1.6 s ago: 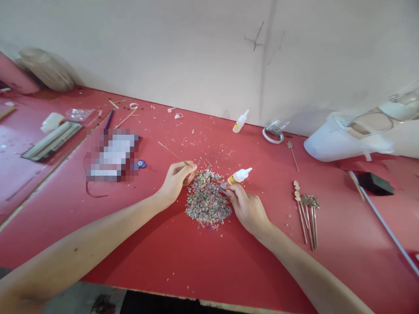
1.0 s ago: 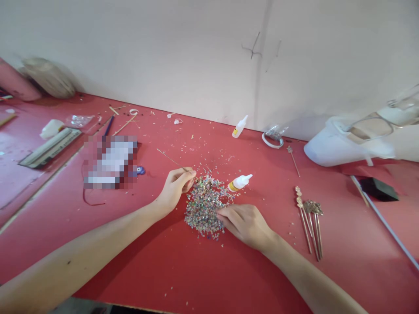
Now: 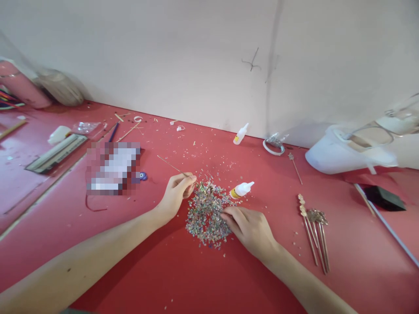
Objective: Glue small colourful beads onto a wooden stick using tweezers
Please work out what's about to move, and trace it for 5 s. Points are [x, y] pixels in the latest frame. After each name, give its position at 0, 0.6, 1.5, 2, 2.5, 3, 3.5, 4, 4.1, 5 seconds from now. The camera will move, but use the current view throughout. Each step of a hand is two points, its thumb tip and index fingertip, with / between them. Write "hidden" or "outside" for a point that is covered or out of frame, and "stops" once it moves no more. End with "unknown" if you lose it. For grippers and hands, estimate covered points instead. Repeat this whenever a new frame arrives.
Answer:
thin stick with ornamental head: [181, 172] [181, 172] [180, 172] [180, 170] [180, 171] [180, 172] [180, 171] [182, 174] [186, 180] [196, 195]
dark metal tweezers: [228, 215] [233, 237] [213, 242] [227, 219] [229, 217] [230, 219] [234, 215] [232, 222] [235, 220] [235, 206]
left hand: [195, 177]/[185, 191] [196, 177]/[185, 193] [196, 177]/[186, 191] [197, 177]/[186, 191] [197, 178]/[187, 192] [197, 178]/[187, 192] [197, 177]/[187, 191] [199, 179]/[192, 196] [203, 186]/[193, 204] [213, 213]/[196, 227]
right hand: [226, 214]/[226, 216] [227, 237]/[229, 238] [211, 242]/[210, 240] [220, 215]/[222, 217] [223, 213]/[225, 215] [223, 214]/[225, 217] [225, 212]/[227, 212] [223, 219]/[223, 219] [227, 219]/[228, 220] [235, 209]/[232, 207]

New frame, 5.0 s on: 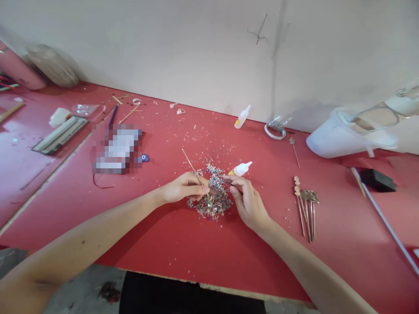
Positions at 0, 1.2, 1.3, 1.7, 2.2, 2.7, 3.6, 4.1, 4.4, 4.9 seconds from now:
thin stick with ornamental head: [196, 174] [179, 153] stops
dark metal tweezers: [232, 185] [227, 202] [235, 197] [226, 203] [235, 190] [235, 197] [231, 200] stops
left hand: [212, 189]/[196, 202] [196, 161]/[189, 176] stops
right hand: [233, 188]/[230, 186] [225, 206]/[221, 205] [233, 200]/[228, 197] [224, 205]/[219, 204] [234, 190]/[228, 189] [228, 197]/[228, 198] [223, 202]/[223, 202] stops

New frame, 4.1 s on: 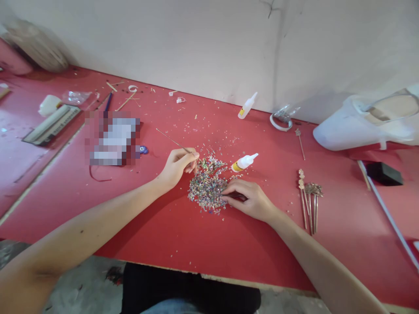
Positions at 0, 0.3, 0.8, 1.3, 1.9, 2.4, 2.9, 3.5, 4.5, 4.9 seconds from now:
thin stick with ornamental head: [181, 147] [180, 147] [180, 146] [181, 147] [188, 153] [197, 161] [208, 158] [216, 161] [223, 167] [223, 169]
dark metal tweezers: [232, 195] [232, 196] [233, 194] [233, 195] [241, 188] [237, 188] [232, 192] stops
left hand: [199, 155]/[192, 169] [199, 155]/[192, 170] [199, 155]/[192, 170] [200, 155]/[192, 170] [205, 163]/[193, 178] [211, 176]/[198, 188] [215, 173]/[210, 182] [220, 175]/[215, 180] [220, 181]/[222, 181] [220, 181]/[221, 182]
right hand: [224, 198]/[223, 197] [223, 198]/[223, 197] [225, 196]/[225, 196] [224, 197]/[224, 197] [232, 189]/[235, 192] [227, 188]/[230, 192] [222, 193]/[225, 197] stops

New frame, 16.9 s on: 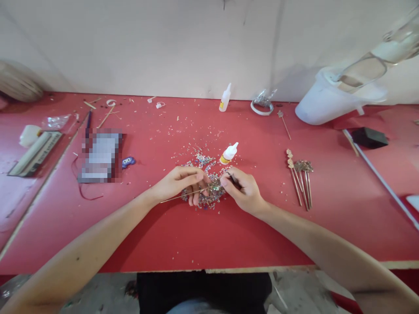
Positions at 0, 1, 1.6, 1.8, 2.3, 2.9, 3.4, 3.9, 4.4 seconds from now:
thin stick with ornamental head: [190, 194] [192, 189] [191, 187] [191, 184] [189, 167] [188, 152] [182, 146] stops
dark metal tweezers: [233, 181] [227, 193] [228, 192] [229, 186] [229, 178] [221, 182] [225, 188] stops
left hand: [206, 178]/[209, 184] [205, 192]/[207, 193] [204, 191]/[205, 193] [205, 186]/[207, 187] [200, 175]/[205, 174] [201, 169]/[200, 184] [191, 163]/[184, 175] [193, 164]/[187, 177] [192, 164]/[187, 177]
right hand: [222, 179]/[228, 187] [216, 190]/[220, 194] [217, 190]/[219, 193] [219, 184]/[225, 191] [219, 175]/[226, 186] [215, 187]/[215, 185] [218, 191]/[219, 191] [217, 191]/[216, 191] [216, 190]/[213, 188]

